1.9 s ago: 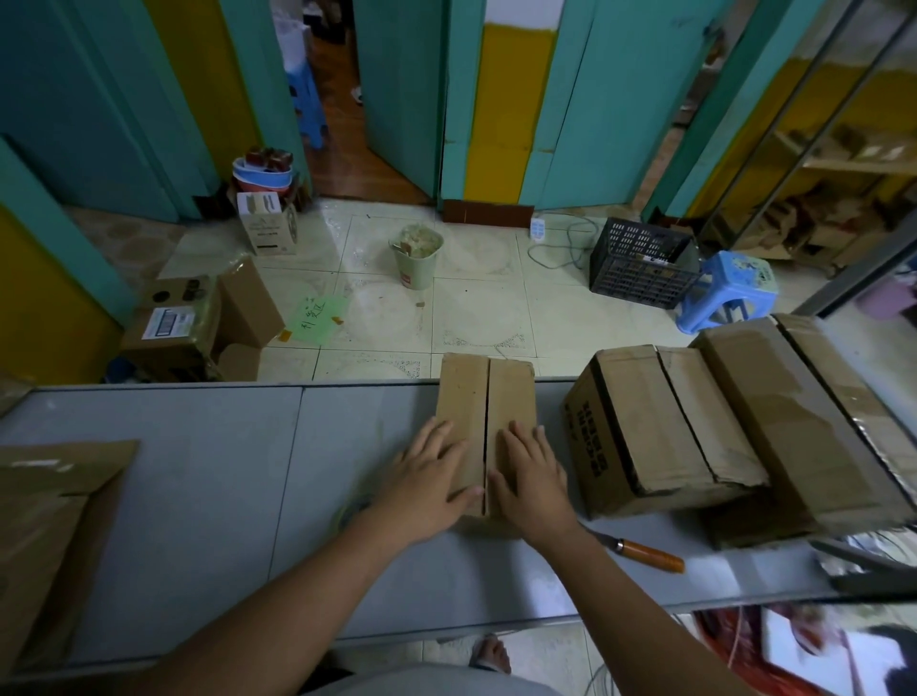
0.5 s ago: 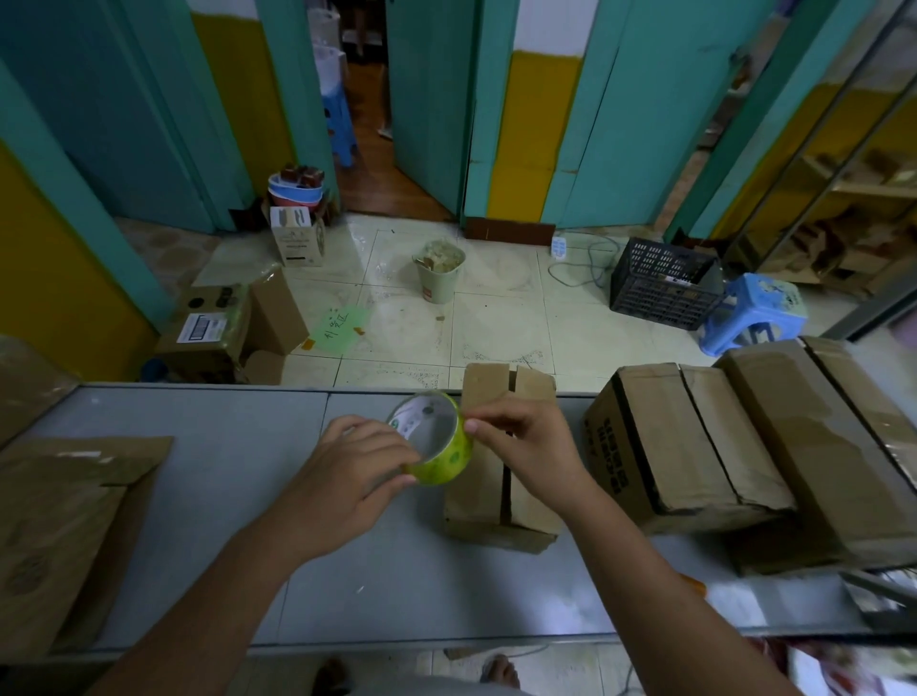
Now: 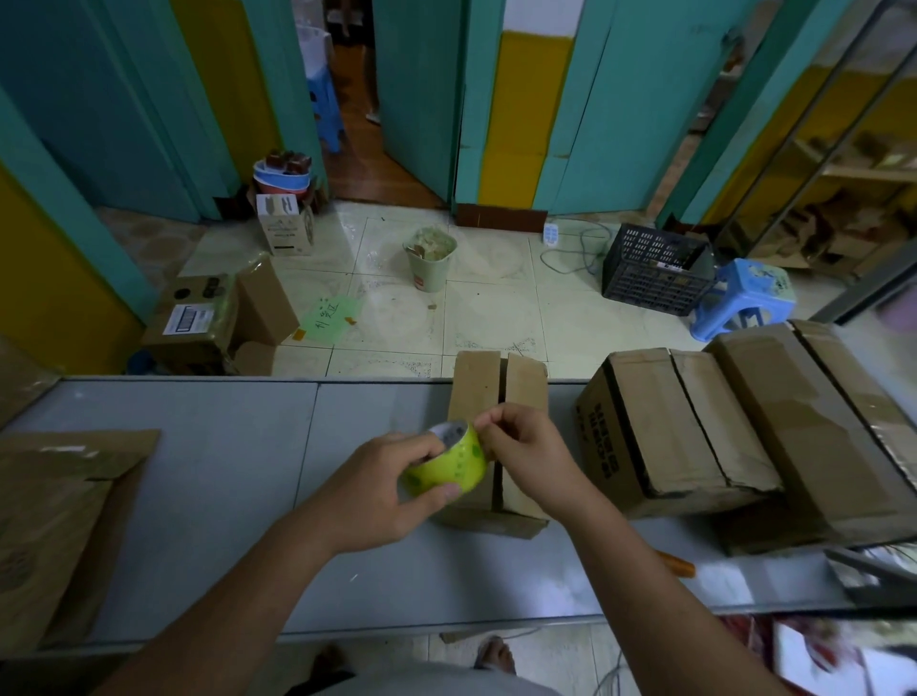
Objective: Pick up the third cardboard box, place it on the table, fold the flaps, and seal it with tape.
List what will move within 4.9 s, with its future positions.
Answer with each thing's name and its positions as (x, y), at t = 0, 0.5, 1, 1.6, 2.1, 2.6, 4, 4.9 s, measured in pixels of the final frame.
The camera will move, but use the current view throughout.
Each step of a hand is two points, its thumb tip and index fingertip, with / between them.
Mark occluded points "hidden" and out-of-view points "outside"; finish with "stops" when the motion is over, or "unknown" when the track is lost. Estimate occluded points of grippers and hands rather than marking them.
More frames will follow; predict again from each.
small brown cardboard box: (500, 442) (500, 442) (500, 442) (500, 442) (500, 442) (500, 442) (472, 445) (457, 455)
roll of clear tape with yellow-green core: (447, 458) (443, 456) (444, 464) (424, 461) (437, 476) (441, 548) (378, 539) (318, 466)
left hand: (457, 487)/(440, 480) (463, 460)/(441, 478) (453, 452)/(451, 469) (448, 436)/(424, 477) (450, 460)/(445, 488) (463, 484)/(454, 532) (415, 512)/(414, 495) (374, 446)/(355, 451)
right hand: (486, 425)/(474, 437) (506, 416)/(495, 432) (514, 404)/(514, 410) (548, 347)/(545, 349) (563, 338)/(562, 342) (543, 317)/(543, 321) (537, 387)/(536, 399) (575, 444)/(569, 447)

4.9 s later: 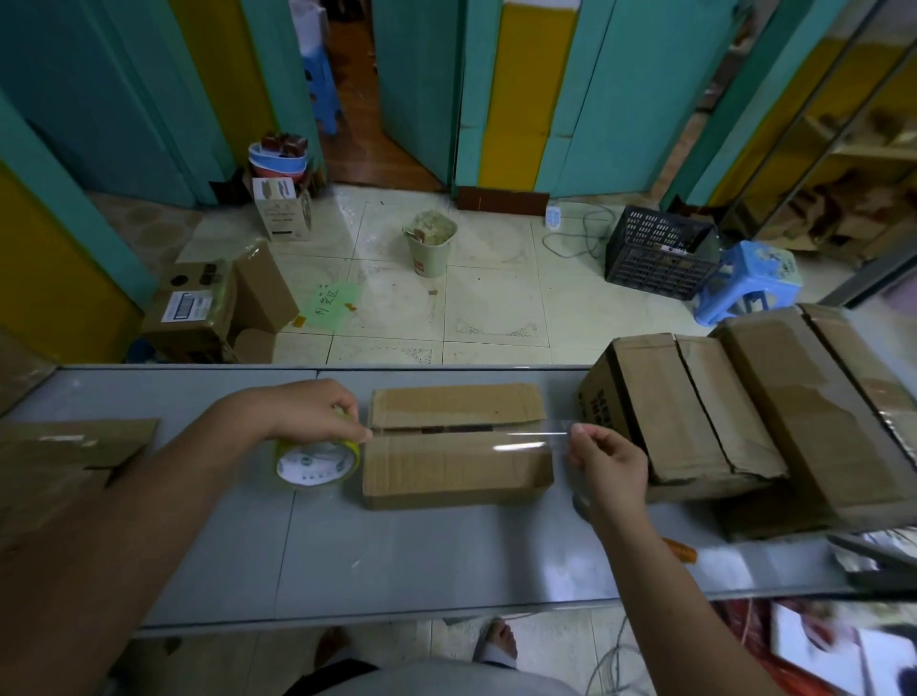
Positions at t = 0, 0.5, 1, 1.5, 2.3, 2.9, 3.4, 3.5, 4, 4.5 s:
roll of clear tape with yellow-green core: (317, 455) (351, 469) (347, 449) (346, 441) (348, 443) (352, 442) (345, 444) (348, 445) (353, 438) (356, 428)
left hand: (373, 435)/(354, 439) (409, 462)/(405, 454) (396, 440)/(394, 445) (389, 433)/(394, 447) (395, 432)/(396, 448) (395, 434)/(396, 447) (396, 442)/(386, 447) (399, 443)/(386, 447) (410, 420)/(396, 427) (383, 410)/(363, 428)
right hand: (577, 431)/(571, 435) (596, 413)/(590, 416) (575, 423)/(572, 423) (571, 419)/(570, 420) (572, 417)/(572, 417) (548, 430)/(547, 434) (540, 436)/(535, 436) (544, 435)/(530, 442) (489, 427)/(531, 395) (491, 426)/(529, 396)

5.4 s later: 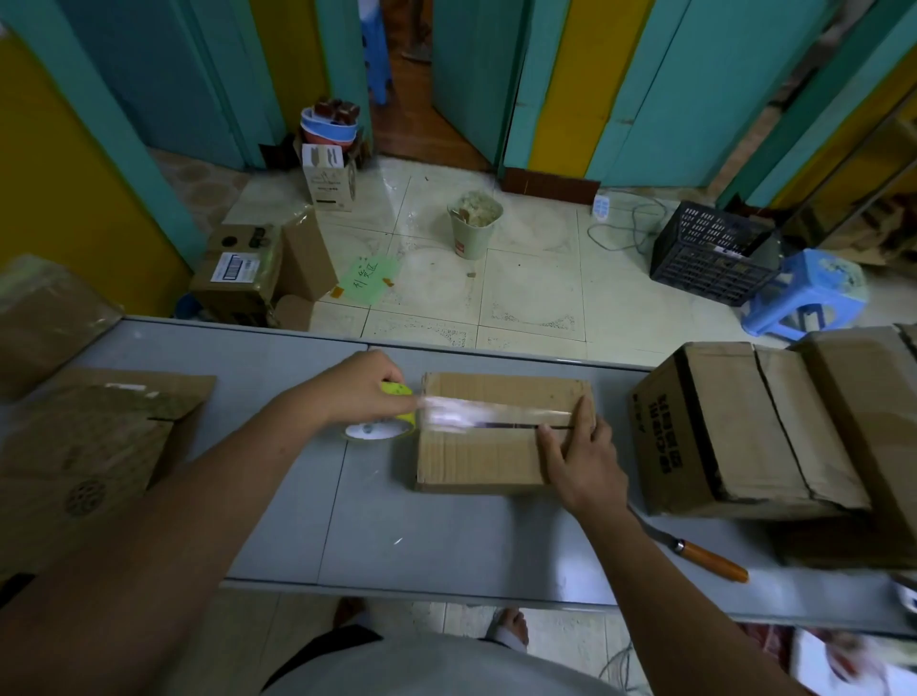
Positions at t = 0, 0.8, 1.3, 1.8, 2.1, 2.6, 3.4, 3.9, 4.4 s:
small brown cardboard box: (502, 432) (497, 432) (495, 429) (496, 430) (492, 431) (483, 421) (516, 423) stops
roll of clear tape with yellow-green core: (380, 413) (354, 432) (351, 442) (360, 449) (360, 460) (367, 465) (389, 468) (407, 471) (394, 473)
curved knife with orange handle: (682, 548) (682, 548) (682, 548) (682, 548) hidden hidden (697, 557) (663, 550) (539, 510)
left hand: (417, 401)/(379, 408) (410, 419)/(364, 419) (408, 423)/(362, 423) (401, 425)/(356, 431) (393, 439)/(362, 451) (400, 439)/(361, 456) (417, 442)/(415, 419) (437, 444)/(432, 421) (422, 457)/(426, 405)
right hand: (545, 425)/(588, 393) (544, 427)/(589, 395) (545, 429)/(588, 395) (544, 427)/(586, 393) (541, 418)/(575, 378) (531, 403)/(557, 358) (642, 540)/(645, 510) (683, 565)/(676, 555) (544, 535)/(533, 512)

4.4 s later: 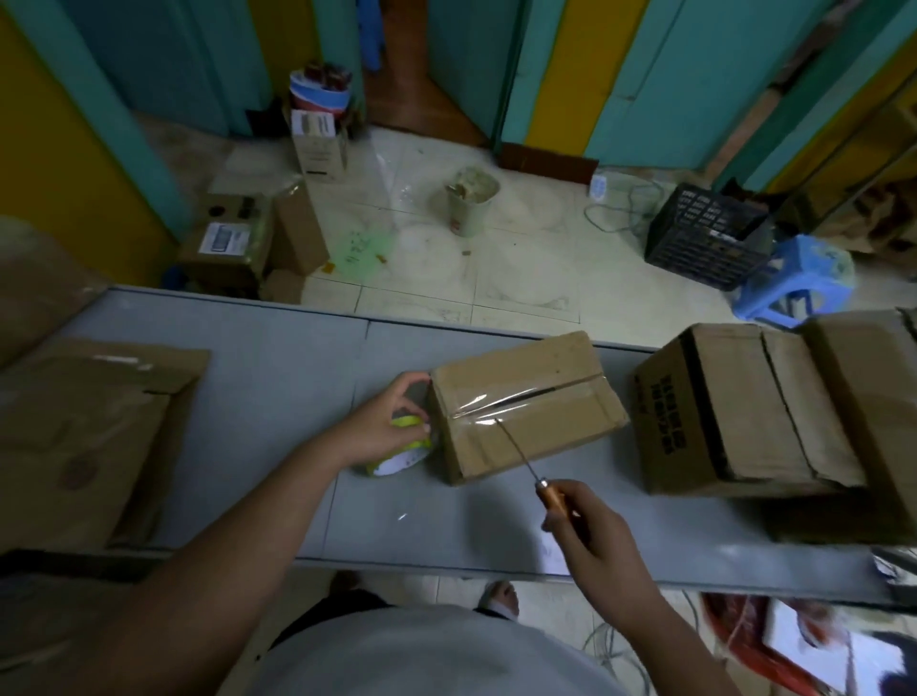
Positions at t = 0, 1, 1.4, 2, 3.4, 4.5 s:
roll of clear tape with yellow-green core: (398, 449) (413, 470) (426, 475) (405, 497) (395, 491) (388, 490)
curved knife with orange handle: (542, 487) (508, 388) (502, 390) (488, 402) (468, 458) (509, 514)
left hand: (427, 434)/(431, 382) (448, 448)/(438, 382) (458, 449)/(449, 384) (445, 453)/(447, 381) (432, 461)/(443, 384) (439, 474)/(450, 386)
right hand: (553, 510)/(541, 487) (519, 409)/(517, 391) (511, 407)/(505, 390) (493, 413)/(486, 401) (474, 462)/(484, 486) (518, 534)/(516, 513)

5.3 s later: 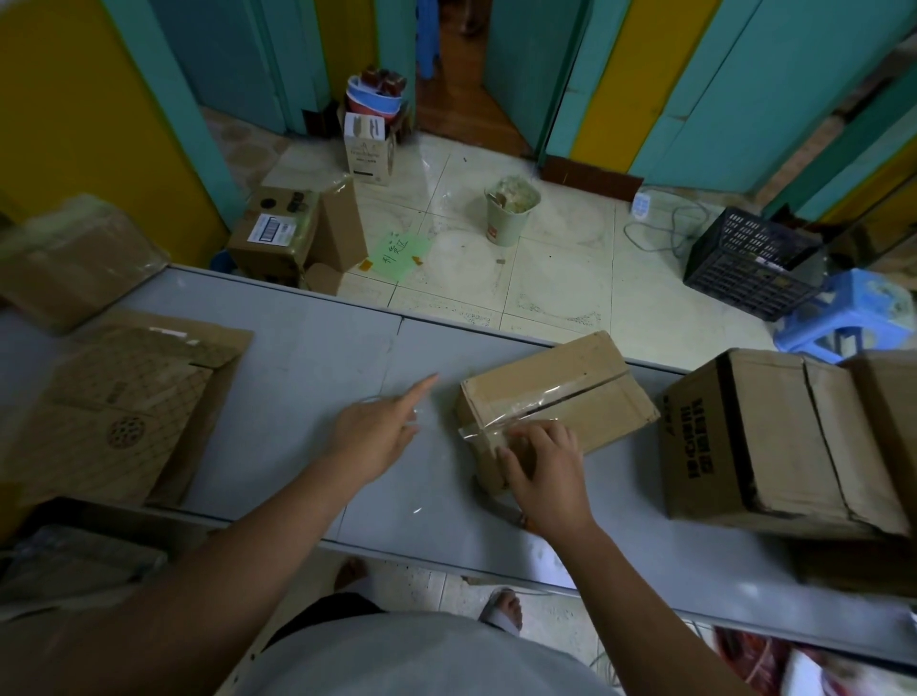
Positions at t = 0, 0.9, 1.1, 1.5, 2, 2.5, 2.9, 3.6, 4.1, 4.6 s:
small brown cardboard box: (556, 406) (558, 402) (560, 402) (585, 379) (588, 372) (586, 373) (587, 372) (584, 375) stops
left hand: (419, 422)/(436, 367) (430, 444)/(440, 387) (445, 411)/(475, 375) (535, 430)/(549, 406) (556, 446)/(560, 412) (561, 441)/(560, 420) (562, 438)/(563, 418) (551, 439)/(569, 390) (529, 442)/(564, 409) (430, 461)/(408, 426)
right hand: (505, 451)/(510, 436) (487, 470)/(508, 438) (495, 478)/(508, 442) (590, 470)/(585, 423) (565, 450)/(574, 420) (565, 452)/(572, 427) (569, 446)/(570, 426) (573, 445)/(578, 410) (570, 450)/(579, 406) (518, 436)/(513, 417)

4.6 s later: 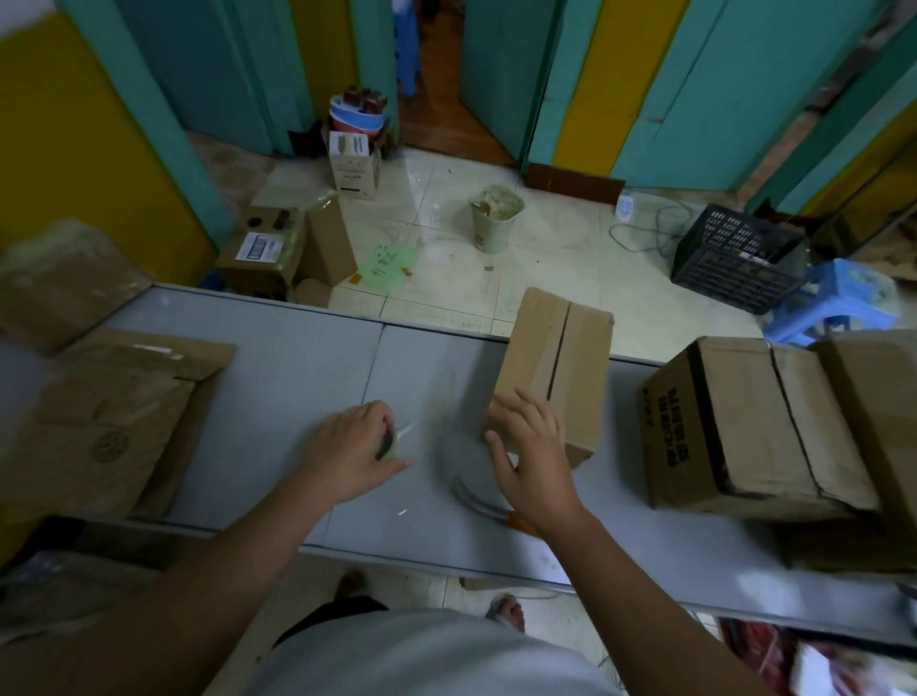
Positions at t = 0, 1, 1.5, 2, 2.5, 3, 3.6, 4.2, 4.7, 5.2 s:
roll of clear tape with yellow-green core: (367, 436) (473, 418) (519, 431) (501, 427) (496, 427) (463, 423) (434, 416) (433, 406) (434, 412) (446, 413)
left hand: (411, 461)/(389, 428) (482, 442)/(454, 438) (535, 419)/(506, 442) (548, 419)/(486, 434) (515, 402)/(484, 429) (502, 404)/(445, 406) (475, 410)/(427, 396) (479, 400)/(435, 386) (477, 408)/(440, 389) (481, 410)/(447, 408)
right hand: (494, 432)/(489, 413) (517, 400)/(511, 404) (573, 416)/(564, 411) (612, 408)/(603, 400) (619, 413)/(605, 413) (633, 436)/(619, 440) (635, 442)/(627, 441) (624, 453)/(618, 451) (615, 456)/(609, 458) (585, 452)/(579, 474)

